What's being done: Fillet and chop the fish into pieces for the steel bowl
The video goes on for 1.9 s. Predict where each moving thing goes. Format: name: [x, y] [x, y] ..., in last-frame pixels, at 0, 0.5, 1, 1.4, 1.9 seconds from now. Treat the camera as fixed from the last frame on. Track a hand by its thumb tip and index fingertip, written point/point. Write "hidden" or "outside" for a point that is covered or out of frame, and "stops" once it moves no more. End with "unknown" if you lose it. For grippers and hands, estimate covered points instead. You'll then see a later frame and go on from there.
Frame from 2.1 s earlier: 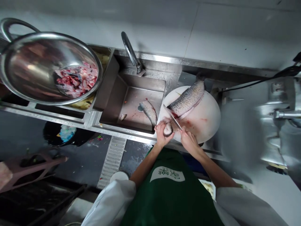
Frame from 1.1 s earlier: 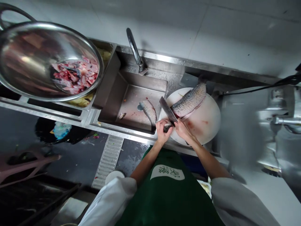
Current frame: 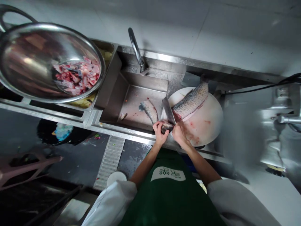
steel cleaver: [168, 111] [172, 97] [173, 113] [178, 116] [177, 117]
left hand: [168, 129]/[163, 122] [168, 130]/[162, 122] [166, 128]/[157, 123] [170, 130]/[170, 121] [170, 126]/[166, 120]
right hand: [173, 125]/[173, 125] [176, 121]/[177, 120] [179, 126]/[178, 125] [186, 130]/[186, 129] [188, 128]/[188, 126]

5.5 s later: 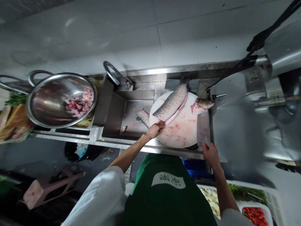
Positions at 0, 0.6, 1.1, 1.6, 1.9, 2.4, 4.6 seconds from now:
steel cleaver: [203, 129] [193, 133] [183, 138] [206, 152] [205, 145] [193, 136] [186, 133]
large headless fish body: [172, 103] [172, 103] [172, 103] [177, 102] [169, 101] [169, 101] [131, 110]
left hand: [160, 132]/[162, 129] [62, 158]/[60, 164] [89, 130]/[92, 129] [174, 110]/[172, 97] [161, 105]/[160, 103] [158, 109]/[160, 104] [127, 109]/[131, 106]

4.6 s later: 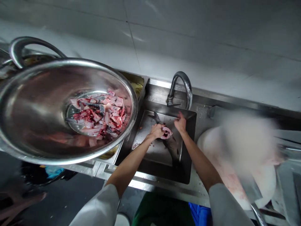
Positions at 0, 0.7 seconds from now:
large headless fish body: [165, 132] [175, 132]
left hand: [164, 132]/[167, 129] [173, 130]/[176, 128]

